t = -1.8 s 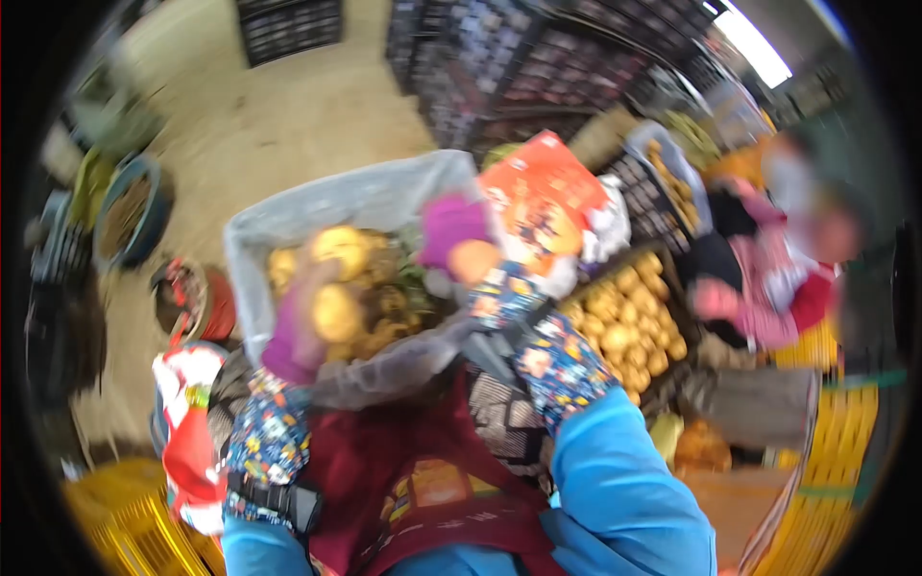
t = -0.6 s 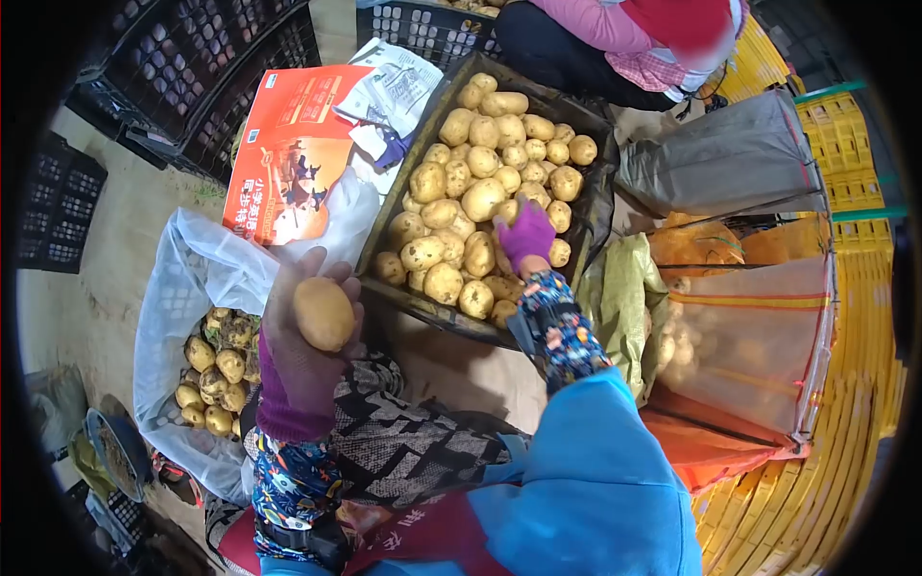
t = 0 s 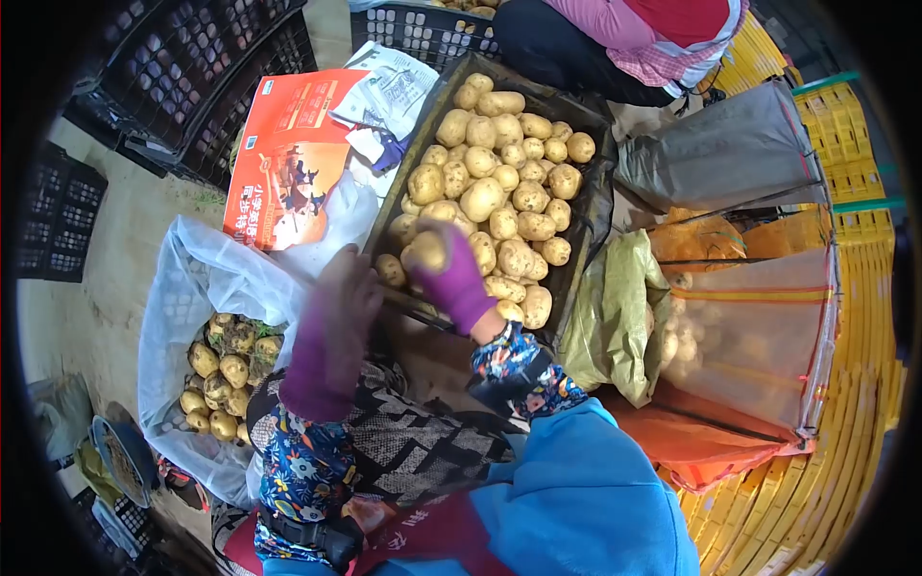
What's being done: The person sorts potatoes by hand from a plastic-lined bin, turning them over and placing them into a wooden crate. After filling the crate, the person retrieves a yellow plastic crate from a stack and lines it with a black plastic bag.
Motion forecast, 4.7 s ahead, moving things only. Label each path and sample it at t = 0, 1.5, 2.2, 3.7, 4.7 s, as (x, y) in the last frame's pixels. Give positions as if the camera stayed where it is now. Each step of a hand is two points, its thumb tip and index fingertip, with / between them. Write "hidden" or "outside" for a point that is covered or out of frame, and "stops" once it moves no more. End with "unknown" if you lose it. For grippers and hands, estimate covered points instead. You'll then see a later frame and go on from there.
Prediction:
large yellow potato: hidden hidden (175, 445) (134, 462) (125, 451)
left hand: (345, 265)/(361, 247) (149, 500)/(146, 477) (144, 466)/(153, 445) (161, 445)/(147, 435) (196, 446)/(193, 425)
right hand: (404, 261)/(417, 225) (240, 414)/(234, 399) (193, 407)/(210, 394) (139, 456)/(134, 423) (139, 409)/(110, 331)

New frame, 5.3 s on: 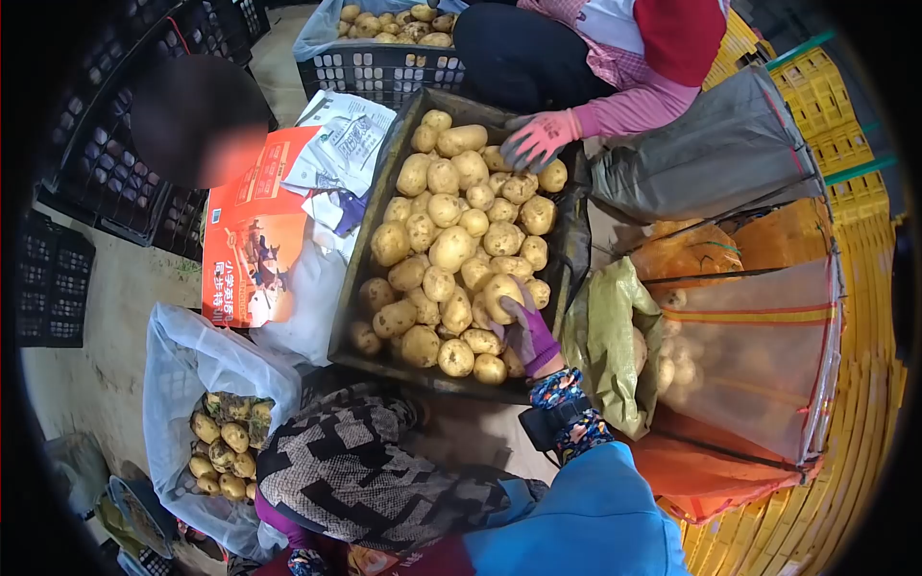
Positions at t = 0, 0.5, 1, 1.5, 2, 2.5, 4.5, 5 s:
large yellow potato: (501, 298) (480, 336) hidden hidden hidden hidden hidden hidden
oblong yellow potato: hidden (185, 446) (485, 340) hidden hidden hidden hidden hidden
red and white booklet cover: (259, 228) (259, 228) (259, 228) (259, 228) (328, 206) (580, 158) (526, 229) (465, 227)
white translucent plastic sheet: (310, 302) (310, 302) (310, 302) (310, 302) (358, 306) (265, 290) stops
left hand: (268, 485)/(253, 473) (162, 453)/(171, 422) (252, 473)/(239, 462) (254, 473)/(242, 464) (251, 473)/(242, 462) (252, 476)/(245, 465) (254, 480)/(243, 469) (137, 453)/(134, 417)
right hand: (507, 301)/(507, 277) (237, 405)/(211, 344) (477, 337)/(478, 320) (272, 289)/(277, 276) (429, 221)/(421, 187) (714, 194)/(751, 118) (473, 313)/(482, 281) (432, 333)/(434, 298)

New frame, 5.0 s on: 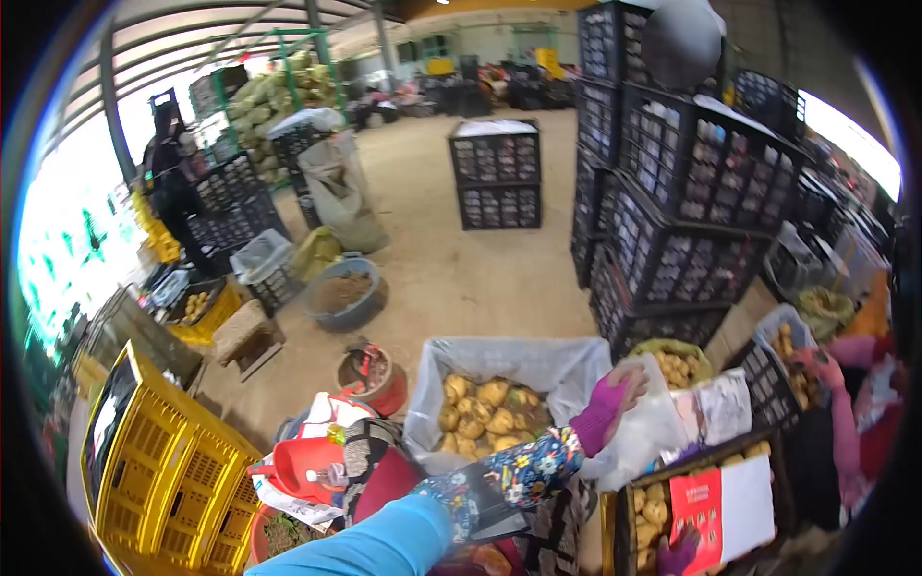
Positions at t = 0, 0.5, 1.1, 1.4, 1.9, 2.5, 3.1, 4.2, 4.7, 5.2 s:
thin black crate liner: (702, 511) (702, 511) (706, 522) (710, 520) (711, 518) (719, 509) (729, 506) (703, 528) (686, 529) (687, 513)
left hand: (634, 382)/(639, 375) (622, 490)/(623, 480) (615, 506)/(621, 487) (642, 476)/(643, 466) (647, 491)/(639, 484) (648, 566)/(673, 524) (655, 554)/(654, 549) (308, 421)/(310, 419) (340, 457)/(334, 456) (312, 433)/(305, 437)
right hand: (667, 534)/(689, 522) outside outside outside outside/(716, 571) (662, 544)/(671, 548) (663, 546)/(658, 554) (755, 490)/(753, 490) (697, 477)/(700, 472) (692, 535)/(699, 533)

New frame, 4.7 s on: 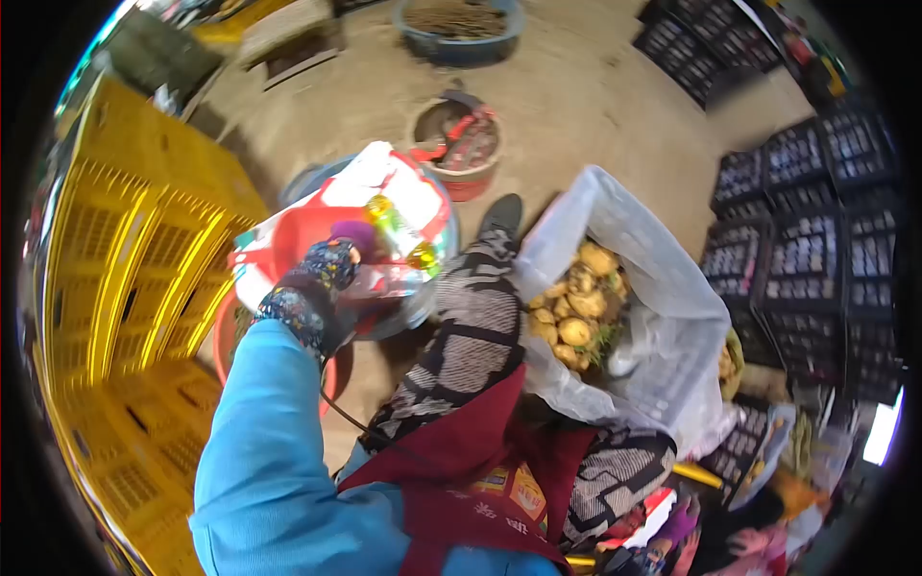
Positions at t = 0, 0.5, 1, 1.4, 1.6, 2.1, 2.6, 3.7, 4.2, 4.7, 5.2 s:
thin black crate liner: (641, 516) (658, 511) (663, 538) (663, 538) (663, 538) (667, 530) (670, 524) (639, 509) (640, 512) (684, 537) (684, 537)
small knife: hidden hidden (744, 492) (644, 573) (643, 565) hidden hidden hidden hidden (649, 564) (669, 545)
left hand: (379, 251)/(368, 243) (345, 193)/(331, 195) (731, 503)/(738, 495) (635, 558)/(639, 551) (638, 550)/(633, 546) (613, 544)/(617, 541) (652, 534)/(657, 528) (694, 511)/(682, 514) (690, 512)/(680, 515) (672, 518)/(674, 514) (663, 529)/(671, 523)
right hand: (687, 498)/(689, 492) (651, 539)/(653, 538) (685, 516)/(702, 509) (647, 571)/(648, 556) (650, 562)/(645, 547) (648, 561)/(647, 551) (644, 568)/(643, 558) (643, 525)/(641, 521) (634, 525)/(631, 525) (658, 557)/(656, 550) (678, 543)/(669, 536)

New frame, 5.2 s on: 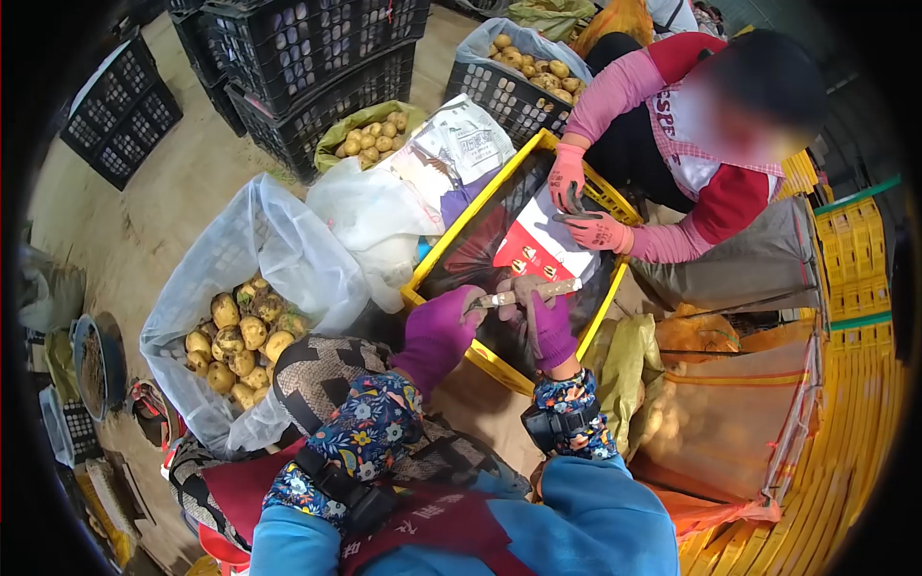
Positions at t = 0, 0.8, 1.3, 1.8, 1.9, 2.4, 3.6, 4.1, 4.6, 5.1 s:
thin black crate liner: (519, 259) (491, 320) (485, 310) (565, 380) (565, 380) (565, 380) (565, 380) (565, 380) (565, 380) hidden
small knife: (524, 294) (149, 499) hidden hidden hidden hidden hidden hidden hidden hidden
yellow folding plastic crate: hidden hidden hidden hidden hidden hidden hidden (769, 559) (753, 562) (610, 336)
left hand: (479, 312)/(477, 292) (168, 525)/(165, 525) (156, 365)/(139, 343) (270, 376)/(264, 356) (267, 374)/(260, 355) (240, 357)/(236, 343) (624, 545)/(645, 483) (694, 542)/(700, 519) (547, 539)/(601, 538) (401, 372)/(424, 337)
right hand: (523, 280)/(506, 293) (436, 313)/(427, 307) (467, 346)/(467, 328) (768, 547)/(783, 536) unknown

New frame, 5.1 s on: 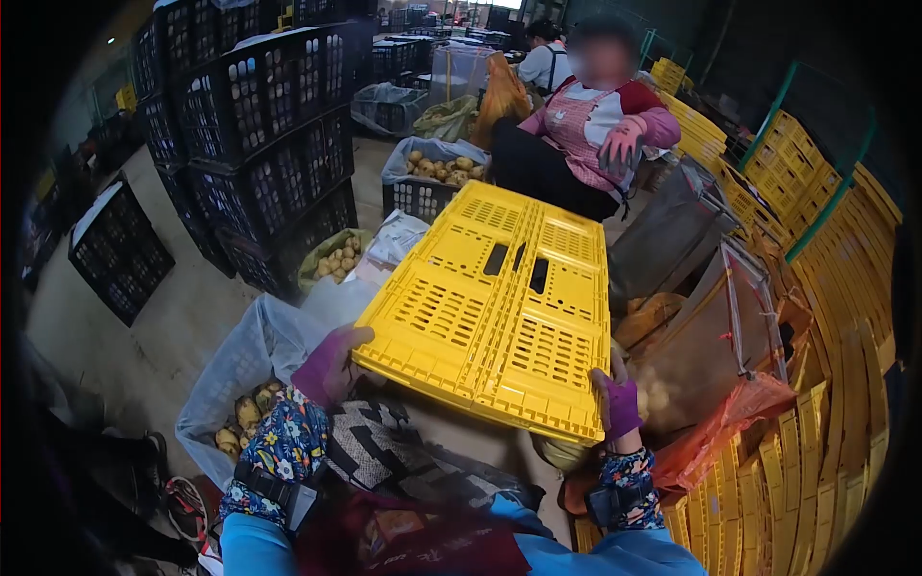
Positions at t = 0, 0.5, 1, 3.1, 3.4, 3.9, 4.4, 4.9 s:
yellow folding plastic crate: (497, 302) (496, 291) (478, 299) (458, 312) (484, 309) (478, 292) (466, 279) (473, 274)
left hand: (369, 345)/(380, 329) (410, 317)/(412, 321) (400, 344)/(402, 337) (425, 350)/(409, 334) (402, 334)/(391, 326) (384, 314)/(374, 289) (383, 314)/(384, 300) (408, 316)/(400, 291)
right hand: (596, 373)/(603, 348) (556, 351)/(566, 337) (542, 371)/(551, 371) (529, 330)/(528, 306) (455, 366)/(484, 355) (395, 310)/(389, 299) (466, 321)/(481, 308) (445, 357)/(457, 321)

